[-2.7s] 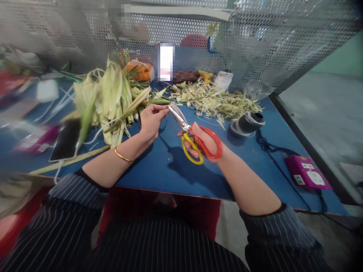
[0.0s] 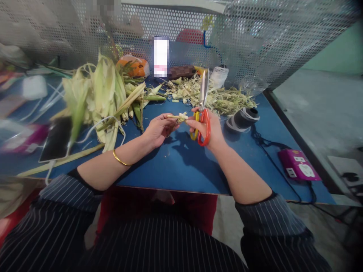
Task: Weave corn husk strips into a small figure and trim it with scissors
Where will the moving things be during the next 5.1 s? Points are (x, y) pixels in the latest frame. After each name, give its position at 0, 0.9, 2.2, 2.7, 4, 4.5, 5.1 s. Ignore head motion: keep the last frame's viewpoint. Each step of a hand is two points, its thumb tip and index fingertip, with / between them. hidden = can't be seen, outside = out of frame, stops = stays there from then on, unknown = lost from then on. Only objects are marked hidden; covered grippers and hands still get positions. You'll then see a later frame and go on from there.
scissors with red and yellow handles: (202, 113) (194, 117) (202, 126) (200, 126) (205, 117) (203, 116) (202, 125)
small woven corn husk figure: (181, 118) (181, 126) (163, 103) (164, 105) (168, 110) (173, 113) (174, 116)
left hand: (177, 121)/(173, 118) (182, 117)/(180, 123) (165, 103)/(165, 100) (167, 104)/(166, 100) (174, 110)/(170, 108) (178, 115)/(174, 112) (176, 114)/(178, 118)
right hand: (186, 118)/(193, 112) (180, 129)/(186, 119) (194, 136)/(196, 128) (190, 137)/(195, 127) (194, 123)/(199, 120) (192, 123)/(194, 117) (196, 136)/(196, 126)

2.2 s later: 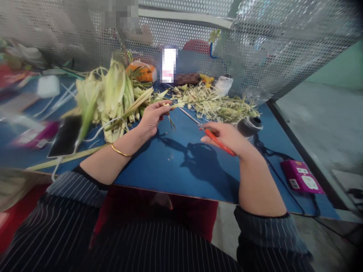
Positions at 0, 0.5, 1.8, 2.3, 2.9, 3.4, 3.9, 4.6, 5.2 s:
scissors with red and yellow handles: (206, 131) (205, 132) (210, 124) (208, 122) (207, 131) (203, 135) (204, 135) (198, 135) (204, 139)
small woven corn husk figure: (170, 107) (171, 109) (175, 115) (179, 118) (180, 121) (180, 123) (180, 123) (181, 115) (189, 124)
left hand: (172, 108)/(172, 105) (174, 109)/(173, 105) (180, 115)/(176, 112) (185, 120)/(180, 117) (182, 119)/(183, 123) (181, 122)/(183, 126) (182, 121)/(183, 126) (182, 118)/(182, 115) (189, 127)/(190, 124)
right hand: (198, 141)/(201, 133) (194, 142)/(199, 132) (200, 128)/(204, 126) (197, 128)/(199, 123) (200, 142)/(200, 132) (195, 143)/(197, 137) (194, 141)/(200, 138) (200, 138)/(201, 130) (187, 132)/(187, 138)

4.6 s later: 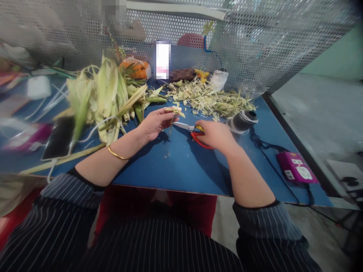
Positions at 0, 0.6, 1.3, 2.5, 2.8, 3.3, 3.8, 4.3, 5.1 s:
small woven corn husk figure: (176, 112) (184, 120) (180, 124) (181, 124) (181, 125) (181, 125) (182, 123) (180, 123) (182, 119)
left hand: (176, 115)/(176, 112) (184, 123)/(185, 120) (184, 125)/(177, 130) (186, 128)/(180, 133) (185, 124)/(179, 132) (183, 116)/(179, 128) (186, 122)/(179, 128) (183, 124)/(177, 128) (183, 124)/(180, 121)
right hand: (196, 134)/(197, 126) (182, 128)/(183, 135) (184, 134)/(187, 141) (183, 134)/(185, 140) (183, 133)/(185, 140) (183, 132)/(185, 139) (183, 131)/(185, 138) (181, 132)/(182, 137) (188, 123)/(184, 131)

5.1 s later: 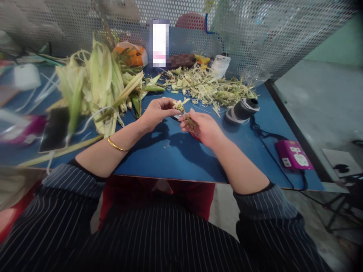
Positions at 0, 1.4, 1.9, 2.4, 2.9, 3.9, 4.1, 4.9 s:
small woven corn husk figure: (181, 108) (178, 111) (179, 115) (179, 112) (178, 108) (164, 127) (169, 115) hidden
left hand: (182, 113)/(179, 110) (183, 112)/(176, 118) (182, 109)/(176, 116) (185, 113)/(178, 119) (183, 109)/(176, 117) (165, 91)/(166, 101) (162, 97)/(162, 100) (171, 108)/(172, 110)
right hand: (187, 111)/(183, 121) (181, 121)/(182, 125) (180, 123)/(182, 127) (179, 121)/(182, 125) (180, 120)/(182, 124) (176, 135)/(178, 138) (185, 121)/(185, 125) (184, 127)/(183, 124)

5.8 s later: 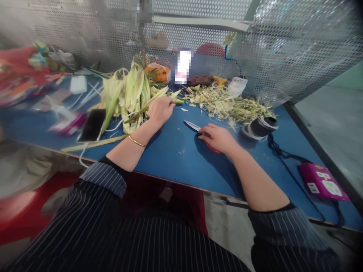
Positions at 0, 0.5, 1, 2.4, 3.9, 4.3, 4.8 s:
long pale yellow corn husk: (151, 102) (160, 88) (192, 123) (191, 102) (235, 69) (227, 66) (189, 72)
left hand: (174, 104)/(173, 108) (162, 95)/(163, 95) (188, 120)/(191, 124) (195, 113)/(194, 115) (234, 63)/(238, 71) (224, 62)/(228, 70) (197, 78)/(194, 87)
right hand: (201, 136)/(199, 134) (200, 135)/(199, 134) (206, 127)/(203, 125) (196, 115)/(199, 124) (167, 163)/(165, 159) (170, 139)/(167, 141) (165, 148)/(168, 149)

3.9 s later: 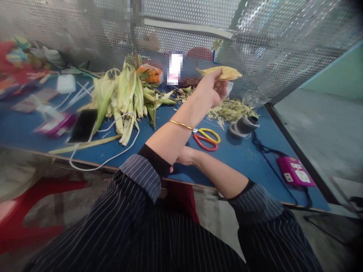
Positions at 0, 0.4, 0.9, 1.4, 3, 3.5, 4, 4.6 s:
long pale yellow corn husk: (221, 73) (214, 70) (181, 74) (176, 80) (203, 85) (179, 100) (184, 105) (187, 102)
left hand: (221, 68)/(223, 75) (212, 67)/(215, 74) (188, 80)/(186, 88) (182, 83)/(183, 90) (190, 112)/(191, 118) (185, 114)/(184, 116) (186, 112)/(185, 116) (184, 115)/(184, 119)
right hand: (162, 160)/(160, 158) (163, 138)/(161, 140) (159, 147)/(162, 147) (166, 135)/(171, 140) (192, 106)/(192, 111) (184, 122)/(188, 121) (190, 118)/(192, 122) (193, 114)/(194, 114)

